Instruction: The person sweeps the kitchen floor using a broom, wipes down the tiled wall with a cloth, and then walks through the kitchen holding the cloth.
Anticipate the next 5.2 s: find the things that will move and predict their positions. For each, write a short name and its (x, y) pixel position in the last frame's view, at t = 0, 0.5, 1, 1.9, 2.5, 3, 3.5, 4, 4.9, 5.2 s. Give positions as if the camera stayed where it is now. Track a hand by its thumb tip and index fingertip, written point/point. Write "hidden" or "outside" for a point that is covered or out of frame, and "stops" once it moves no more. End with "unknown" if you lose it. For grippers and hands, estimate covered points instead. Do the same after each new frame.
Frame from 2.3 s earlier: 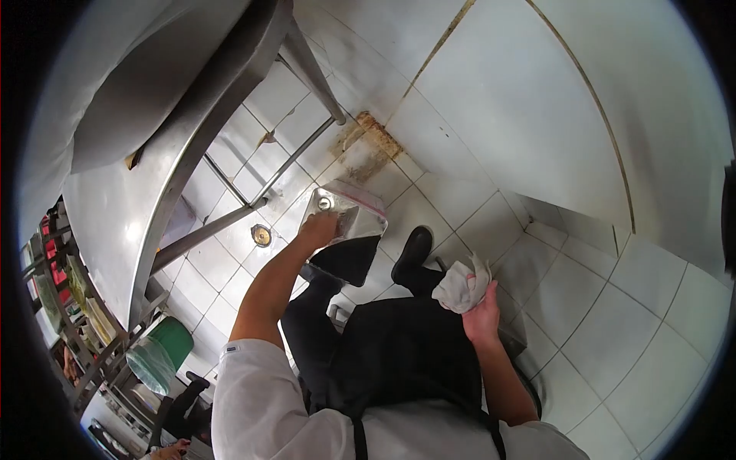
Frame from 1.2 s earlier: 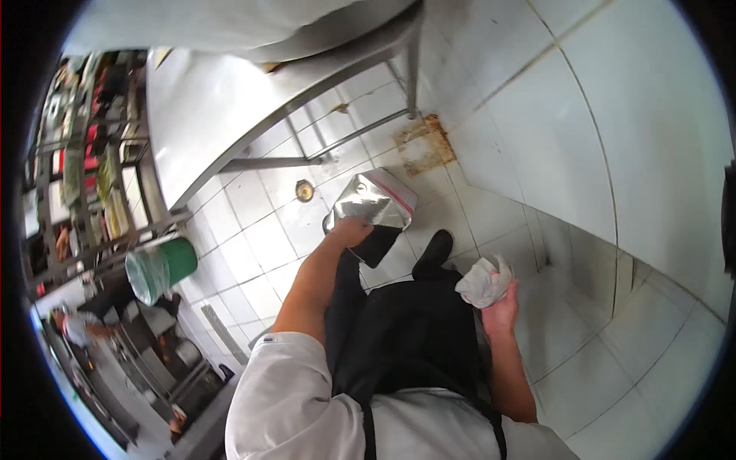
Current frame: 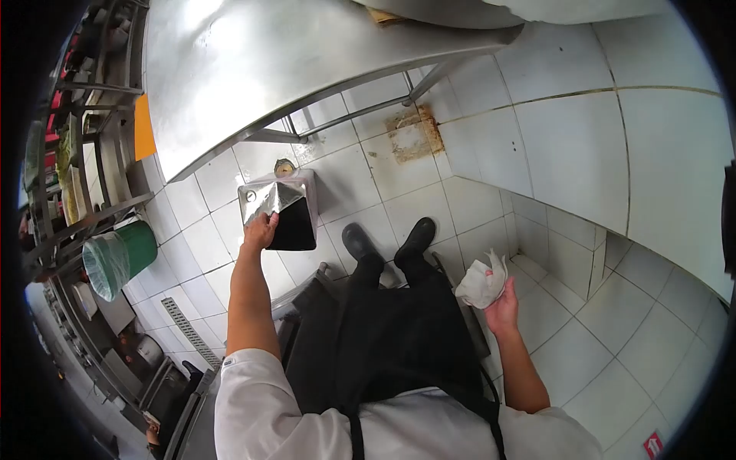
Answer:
square metal tin with cut-open top: (278, 209) (282, 186) (241, 142) stops
crumpled off-white cloth: (482, 282) (470, 279) (471, 279) (493, 286) (501, 292) (496, 279) (491, 199) (393, 203) (124, 237) (115, 258)
left hand: (276, 213)/(268, 221) (275, 194)/(262, 196) (310, 228)/(295, 214) (327, 265)/(320, 263) (329, 274)/(321, 271) (303, 272)/(296, 270) (275, 288)/(273, 289) (250, 263)/(253, 266) (202, 304)/(210, 308) (145, 279)/(156, 270)
right hand: (515, 276)/(493, 266) (501, 275)/(481, 265) (503, 274)/(483, 262) (528, 283)/(507, 268) (538, 293)/(520, 273) (532, 266)/(513, 251) (527, 181)/(501, 170) (421, 175)/(396, 169) (110, 214)/(120, 220) (109, 257)/(114, 249)

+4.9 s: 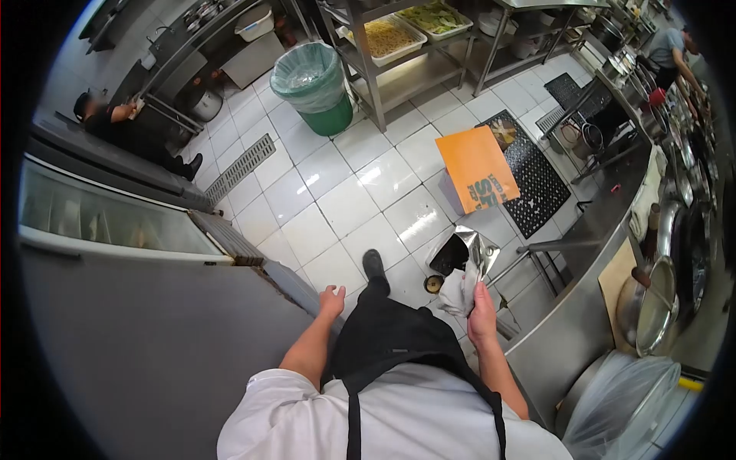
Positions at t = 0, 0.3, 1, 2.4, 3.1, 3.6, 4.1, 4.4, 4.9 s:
crumpled off-white cloth: (458, 292) (413, 238) (259, 183) (230, 121) (274, 91) (343, 229) (430, 361) (434, 423) (461, 426)
left hand: (345, 286)/(336, 285) (368, 236)/(372, 237) (252, 176)/(260, 178) (234, 111)/(235, 118) (284, 82)/(287, 91) (367, 133)/(371, 142) (450, 287)/(447, 285) (413, 337)/(419, 333) (440, 382)/(444, 377)
right hand: (481, 284)/(466, 277) (417, 236)/(417, 230) (365, 99)/(369, 106) (261, 57)/(271, 57) (280, 96)/(294, 99) (353, 254)/(357, 237) (432, 376)/(441, 368) (436, 433)/(444, 426) outside

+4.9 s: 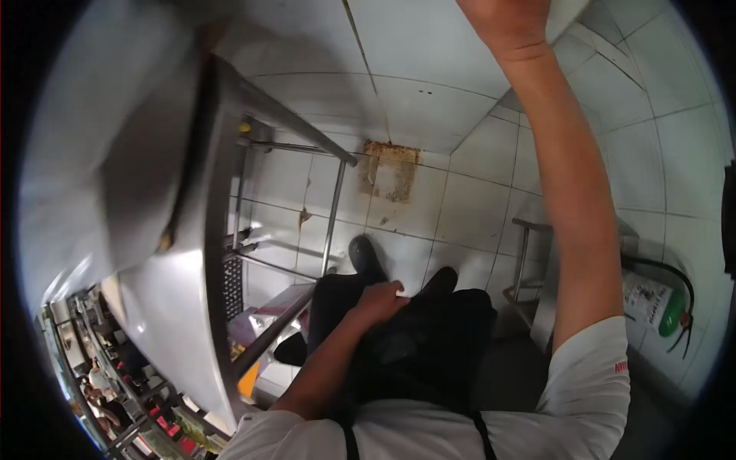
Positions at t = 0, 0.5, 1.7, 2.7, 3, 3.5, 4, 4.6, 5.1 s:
crumpled off-white cloth: (450, 215) (446, 124) (424, 110) (394, 113) (278, 76) (369, 31) (445, 71) (481, 123) (486, 108)
left hand: (407, 303)/(399, 294) (416, 229)/(414, 212) (402, 226)/(393, 211) (393, 220)/(384, 206) (400, 215)/(391, 200) (393, 212)/(384, 198) (397, 221)/(388, 207) (405, 225)/(399, 209) (410, 223)/(404, 208)
right hand: outside (447, 127)/(438, 119) (417, 111)/(406, 99) (399, 121)/(382, 111) (303, 91)/(282, 84) (358, 35)/(345, 15) (437, 84)/(428, 64) (461, 127)/(469, 112) (481, 101)/(514, 99)

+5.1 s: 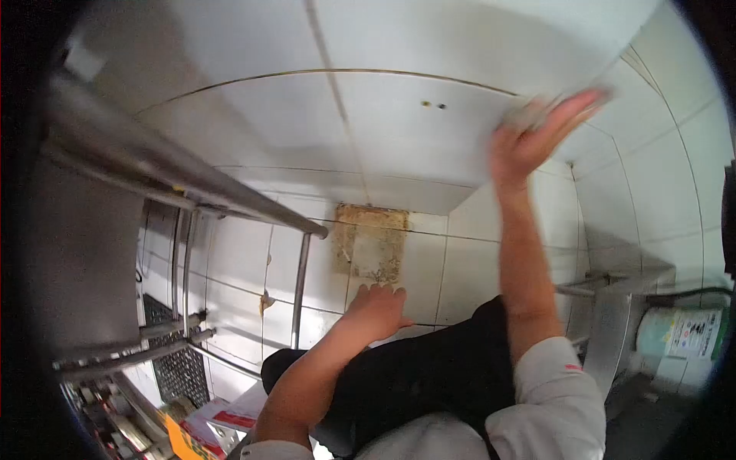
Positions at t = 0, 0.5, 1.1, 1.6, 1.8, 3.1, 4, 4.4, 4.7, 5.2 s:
crumpled off-white cloth: (535, 114) (347, 165) outside (135, 225) (142, 208) (176, 143) (180, 132) (182, 126) (228, 170) (254, 184)
left hand: (408, 320)/(396, 297) (400, 296)/(387, 275) (375, 36)/(309, 4) (126, 209)/(127, 197) (128, 82)/(113, 76) (163, 130)/(149, 131) (187, 121)/(167, 116) (202, 131)/(180, 122) (227, 154)/(209, 151) (217, 166)/(198, 160)
right hand: (526, 103)/(579, 94) (360, 181)/(345, 172) (425, 27)/outside (446, 274)/(444, 270) (447, 289)/(447, 290) (473, 298)/(470, 302) (465, 300)/(464, 306) (458, 312)/(459, 314) (462, 319)/(462, 316) (458, 321)/(457, 314)

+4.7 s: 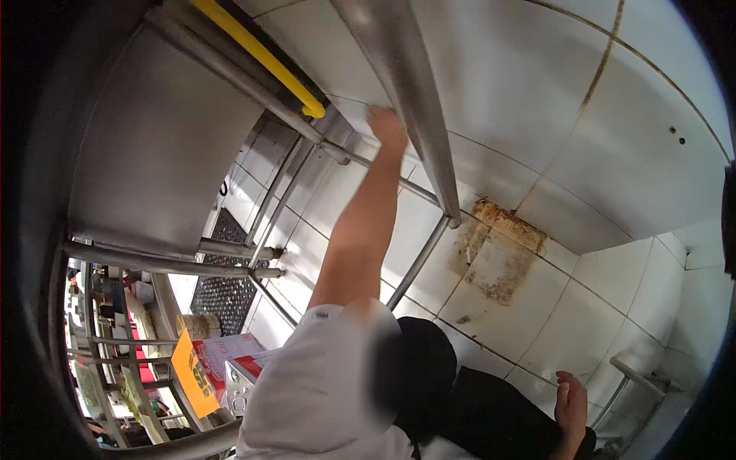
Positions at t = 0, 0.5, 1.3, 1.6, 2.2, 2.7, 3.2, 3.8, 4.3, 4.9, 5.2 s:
crumpled off-white cloth: (379, 113) (417, 139) (523, 228) (553, 111) (468, 137) (694, 232) (614, 316) hidden hidden hidden hidden
left hand: (385, 94)/(362, 83) (370, 102)/(347, 88) (512, 203)/(501, 184) (560, 131)/(532, 100) (485, 138)/(458, 136) (662, 246)/(688, 240) (612, 315)/(616, 305) unknown
right hand: (564, 380)/(561, 376) (561, 382)/(561, 372) (581, 382)/(580, 371) (570, 398)/(572, 385) (570, 398)/(573, 386) (551, 411)/(559, 393) (556, 404)/(569, 384) (552, 434)/(568, 413) (628, 455)/(632, 433) outside outside

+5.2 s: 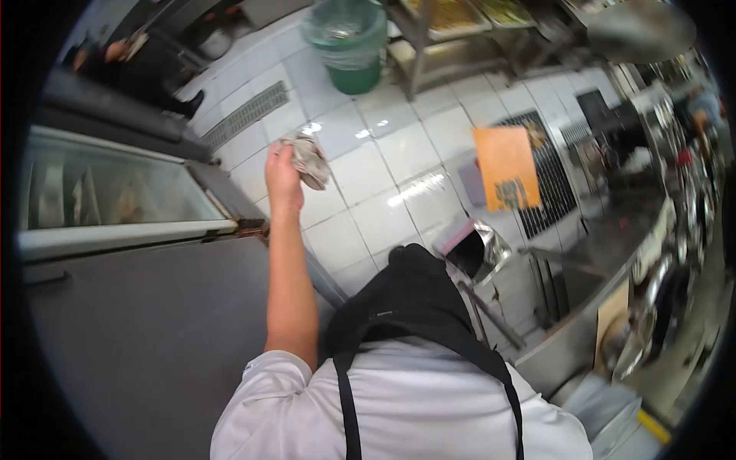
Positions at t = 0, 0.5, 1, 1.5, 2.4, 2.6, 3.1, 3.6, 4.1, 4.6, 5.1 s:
crumpled off-white cloth: (307, 161) (239, 170) (193, 110) outside outside outside outside outside outside outside outside
left hand: (286, 145)/(290, 137) (225, 160)/(230, 159) (185, 106)/(188, 105) outside outside outside outside outside outside outside outside
right hand: (479, 320)/(476, 321) (439, 203)/(441, 208) (334, 47)/(340, 52) (334, 67)/(338, 77) outside outside outside outside outside outside outside

